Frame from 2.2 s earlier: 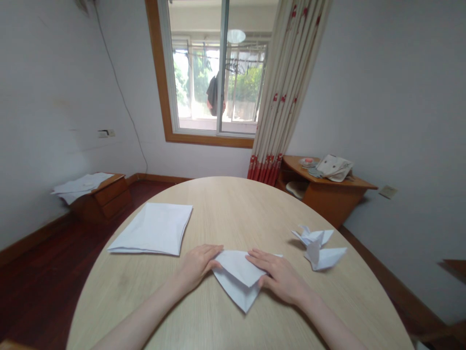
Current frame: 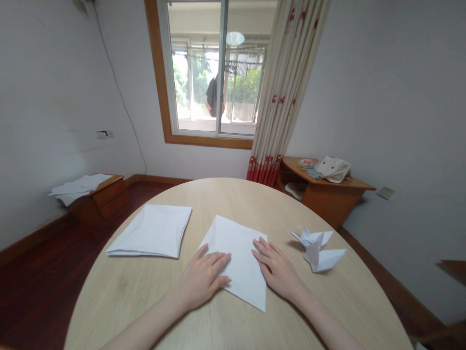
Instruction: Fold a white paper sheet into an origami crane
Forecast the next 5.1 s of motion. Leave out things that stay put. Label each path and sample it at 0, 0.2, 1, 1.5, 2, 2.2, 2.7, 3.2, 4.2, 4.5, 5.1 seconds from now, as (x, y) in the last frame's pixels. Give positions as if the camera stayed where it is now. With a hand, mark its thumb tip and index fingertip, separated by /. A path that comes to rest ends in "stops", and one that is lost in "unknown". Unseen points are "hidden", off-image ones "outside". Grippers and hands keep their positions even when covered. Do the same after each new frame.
white origami paper sheet: (237, 257) (235, 255) (232, 249) (234, 244) (236, 243) (236, 242) (239, 244) (236, 245) (235, 254) stops
left hand: (231, 278)/(234, 257) (229, 276)/(231, 255) (221, 267)/(228, 261) (230, 284)/(230, 267) (220, 266)/(222, 268) (220, 267)/(222, 267) (221, 264)/(218, 268) (227, 272)/(224, 280) (234, 296)/(233, 289) (234, 300)/(240, 280) (236, 301)/(239, 272)
right hand: (261, 262)/(249, 253) (257, 266)/(245, 259) (250, 286)/(241, 264) (249, 279)/(243, 272) (258, 274)/(245, 267) (255, 267)/(251, 270) (261, 249)/(269, 262) (259, 254)/(264, 234) (248, 263)/(261, 235) (248, 264)/(259, 235) (248, 262)/(256, 234)

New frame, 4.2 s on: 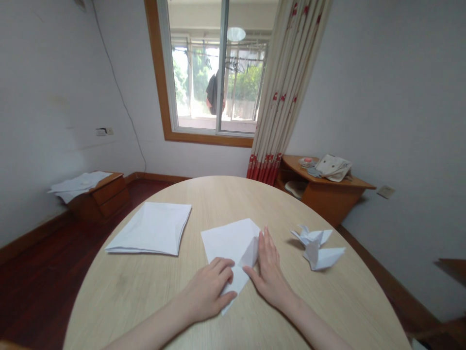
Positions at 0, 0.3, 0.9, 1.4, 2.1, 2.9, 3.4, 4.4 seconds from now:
left hand: (233, 293)/(232, 287) (234, 297)/(239, 277) (235, 299)/(238, 270) (237, 299)/(240, 268) (231, 288)/(237, 269) stops
right hand: (247, 261)/(260, 233) (247, 262)/(259, 233) (247, 260)/(256, 232) (249, 261)/(254, 232) (249, 261)/(253, 266) (251, 265)/(256, 276) (246, 276)/(252, 286) (240, 311)/(247, 320)

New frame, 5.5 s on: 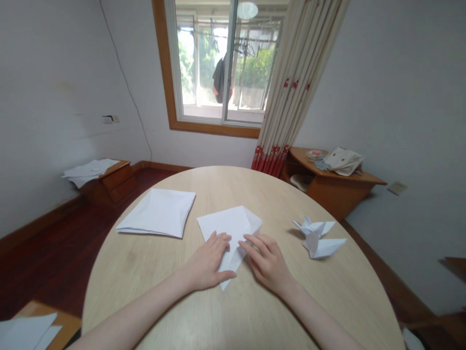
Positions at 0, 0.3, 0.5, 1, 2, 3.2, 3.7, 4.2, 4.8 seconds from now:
white origami paper sheet: (232, 234) (233, 233) (233, 233) (234, 234) (233, 232) (238, 237) (240, 239) (243, 237) (243, 237)
left hand: (236, 277)/(232, 254) (232, 273)/(231, 259) (228, 274)/(233, 263) (231, 295)/(240, 262) (227, 250)/(226, 231) (228, 256)/(221, 219) (226, 253)/(220, 216) (223, 245)/(215, 215) (223, 246)/(216, 215)
right hand: (252, 251)/(239, 243) (253, 248)/(240, 242) (257, 248)/(244, 246) (259, 251)/(256, 255) (251, 252)/(248, 259) (243, 261)/(239, 256) (241, 260)/(242, 263) (241, 260)/(227, 259) (238, 270)/(226, 261)

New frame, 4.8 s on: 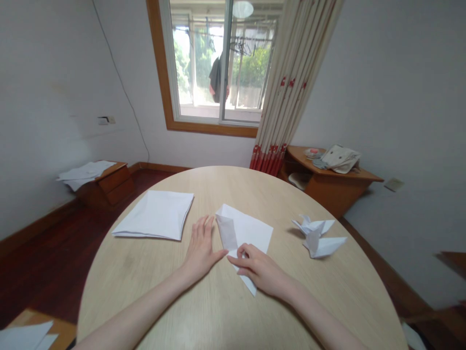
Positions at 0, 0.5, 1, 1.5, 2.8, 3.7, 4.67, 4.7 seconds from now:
left hand: (222, 247)/(215, 217) (222, 246)/(216, 216) (222, 247)/(216, 217) (223, 246)/(219, 219) (226, 249)/(232, 243) (230, 256)/(227, 258) (225, 261)/(232, 249) (225, 261)/(233, 249)
right hand: (238, 272)/(225, 263) (242, 287)/(228, 264) (244, 300)/(230, 266) (240, 271)/(235, 267) (241, 265)/(233, 252) (243, 261)/(233, 249) (245, 267)/(237, 249) (245, 267)/(237, 248)

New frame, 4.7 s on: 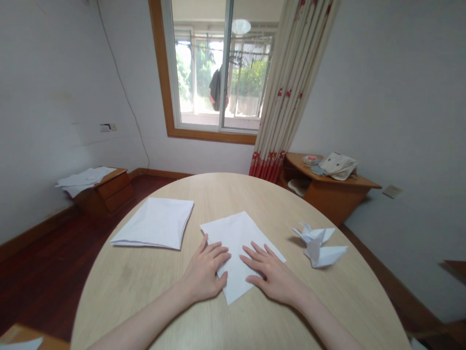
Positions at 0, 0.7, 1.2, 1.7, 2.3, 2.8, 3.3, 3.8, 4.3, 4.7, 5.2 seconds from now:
white origami paper sheet: (237, 249) (241, 241) (241, 240) (242, 239) (242, 238) (240, 239) (237, 247) (234, 249) stops
left hand: (225, 271)/(233, 259) (237, 283)/(233, 267) (234, 271)/(230, 267) (228, 261)/(228, 263) (228, 260)/(229, 262) (231, 267)/(236, 260) (235, 277)/(240, 276) (239, 284)/(242, 275) (238, 289)/(243, 274) (239, 287)/(244, 274) (238, 282)/(245, 272)

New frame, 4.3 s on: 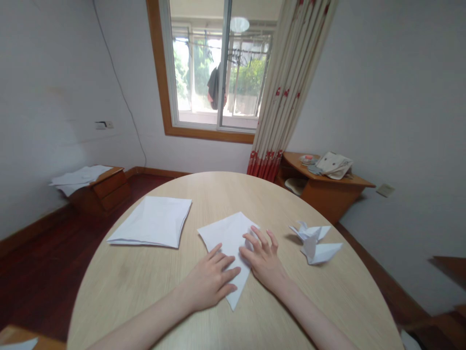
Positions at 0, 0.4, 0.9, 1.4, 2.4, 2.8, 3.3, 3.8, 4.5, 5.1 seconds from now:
left hand: (236, 286)/(241, 272) (237, 284)/(242, 271) (236, 280)/(243, 269) (235, 278)/(242, 268) (234, 274)/(234, 264) (233, 274)/(235, 262) (230, 271)/(235, 262) stops
right hand: (245, 253)/(241, 252) (242, 251)/(242, 255) (241, 251)/(241, 254) (240, 251)/(241, 254) (247, 250)/(250, 256) (245, 253)/(249, 261) (243, 263)/(248, 271) (241, 274)/(246, 283) (238, 295)/(245, 305) (237, 301)/(244, 311)

